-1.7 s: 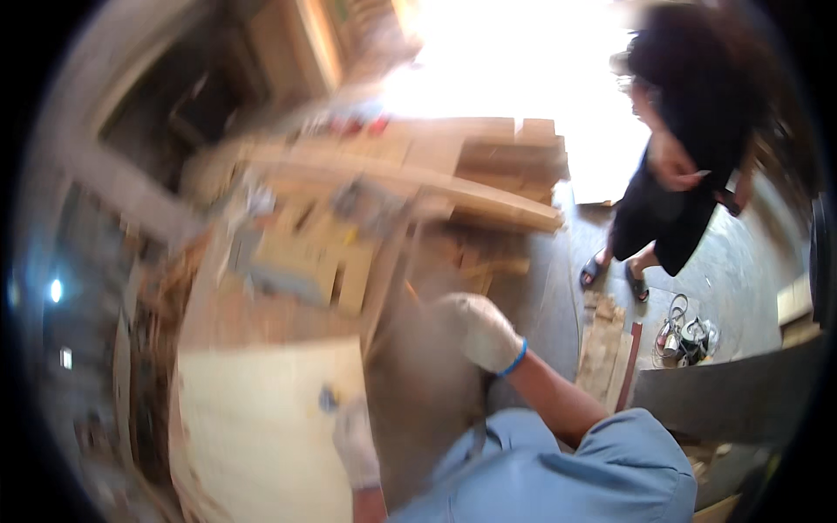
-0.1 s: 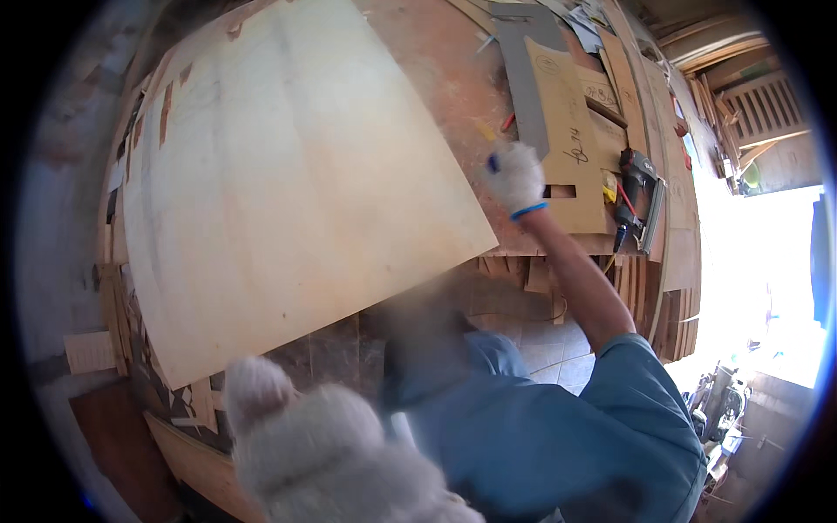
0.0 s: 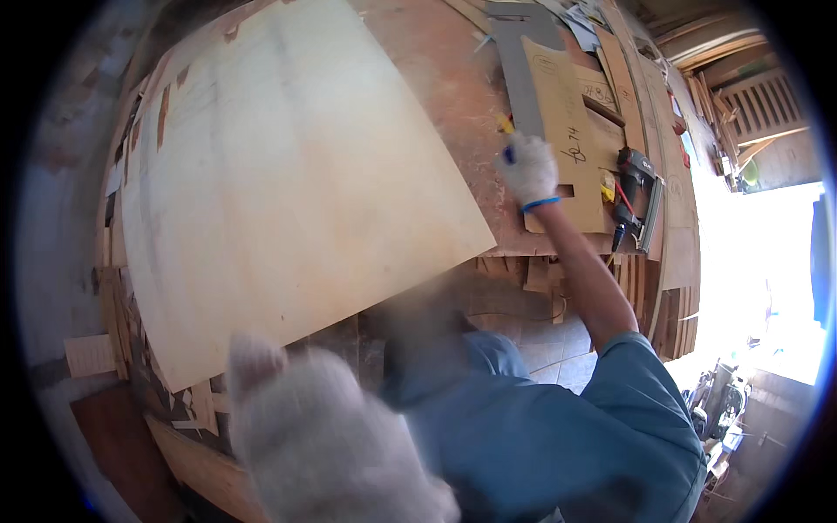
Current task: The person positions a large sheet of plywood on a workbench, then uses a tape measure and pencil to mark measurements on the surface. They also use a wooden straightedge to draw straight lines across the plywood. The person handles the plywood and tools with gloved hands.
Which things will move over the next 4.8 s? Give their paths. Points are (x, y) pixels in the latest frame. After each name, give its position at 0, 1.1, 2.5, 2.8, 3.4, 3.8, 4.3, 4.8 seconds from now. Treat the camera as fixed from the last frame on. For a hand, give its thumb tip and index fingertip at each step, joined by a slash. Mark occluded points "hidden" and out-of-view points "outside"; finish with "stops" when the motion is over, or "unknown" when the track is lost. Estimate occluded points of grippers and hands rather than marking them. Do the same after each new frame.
large plywood sheet: (281, 190) (291, 173) (267, 174) (285, 172) (304, 164) (305, 162) (298, 169) (331, 171)
blue tape measure: (509, 154) (588, 156) stops
white cigarette: (381, 425) (257, 381) stops
small brown wood stick: hidden hidden hidden hidden (444, 126) (444, 126) (466, 116) (475, 128)
left hand: (399, 450)/(412, 438) (287, 334)/(303, 324) (242, 346)/(248, 342) (234, 329)/(242, 327) (451, 200)/(457, 189) (464, 163)/(458, 157) (471, 121)/(461, 117) (472, 258)/(488, 237)
right hand: (503, 155)/(514, 146) (485, 255)/(490, 248) (495, 231)/(497, 236) (492, 234)/(498, 236) (409, 277)/(407, 275) (402, 279)/(402, 275) (397, 280)/(396, 274) (393, 272)/(397, 268)

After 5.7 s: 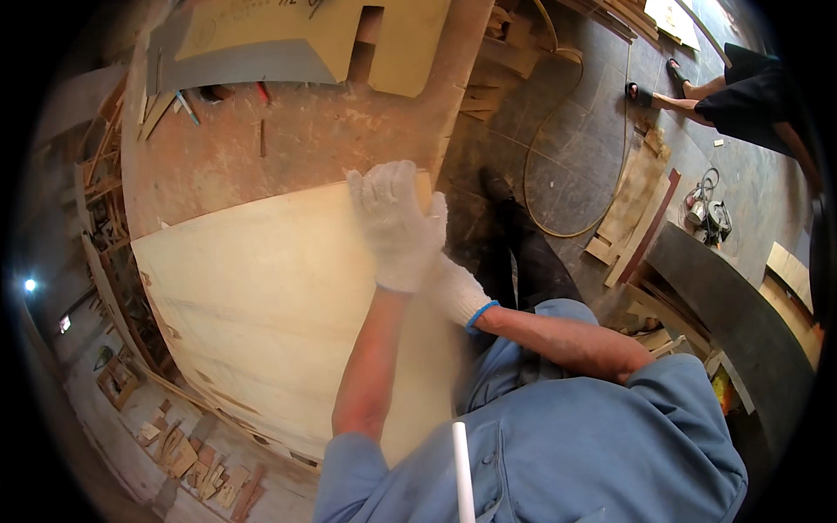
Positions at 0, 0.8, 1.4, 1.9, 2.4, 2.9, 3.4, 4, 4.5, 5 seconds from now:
large plywood sheet: (294, 301) (281, 294) (273, 367) (310, 385) (304, 356) (312, 357) (328, 369) (320, 368) (327, 324) (336, 393)
left hand: (435, 195)/(414, 165) (429, 194)/(401, 154) (329, 224)/(304, 220) (461, 425)/(466, 416) (450, 431)/(449, 420) (454, 441)/(452, 432) (457, 446)/(454, 437) (417, 430)/(412, 422) (408, 449)/(412, 446) (375, 466)/(383, 464)
right hand: (414, 280)/(418, 259) (428, 272)/(430, 268) (393, 175)/(380, 164) (389, 154)/(387, 144) (397, 170)/(403, 158) (454, 211)/(456, 201) (538, 236)/(545, 231) (482, 165)/(500, 154) (476, 184)/(490, 164) (491, 151)/(512, 132)

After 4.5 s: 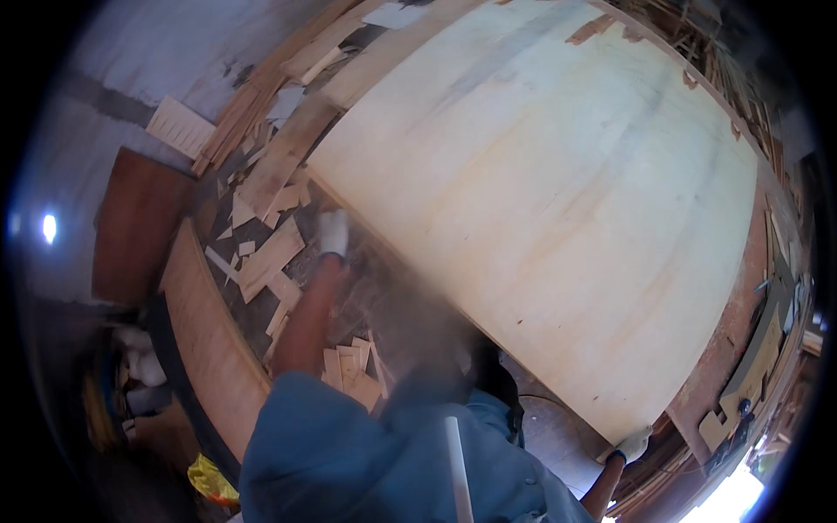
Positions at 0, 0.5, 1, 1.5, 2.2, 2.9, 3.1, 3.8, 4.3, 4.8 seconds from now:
large plywood sheet: (549, 203) (526, 204) (505, 208) (602, 231) (605, 232) (654, 319) (668, 375) (665, 393) (661, 398) (659, 399)
left hand: (342, 213)/(341, 218) (316, 145)/(308, 153) (310, 157)/(302, 158) (384, 160)/(377, 154) (391, 187)/(387, 174) (635, 396)/(648, 396) (652, 415)/(651, 414) (651, 412)/(648, 412) stops
right hand: (652, 428)/(644, 428) (656, 435)/(647, 440) (650, 435)/(646, 437) (629, 447)/(624, 433) (632, 443)/(628, 441) (617, 418)/(615, 417) (608, 413)/(603, 407) (605, 424)/(604, 417) (605, 412)/(606, 411) (611, 409)/(604, 402)

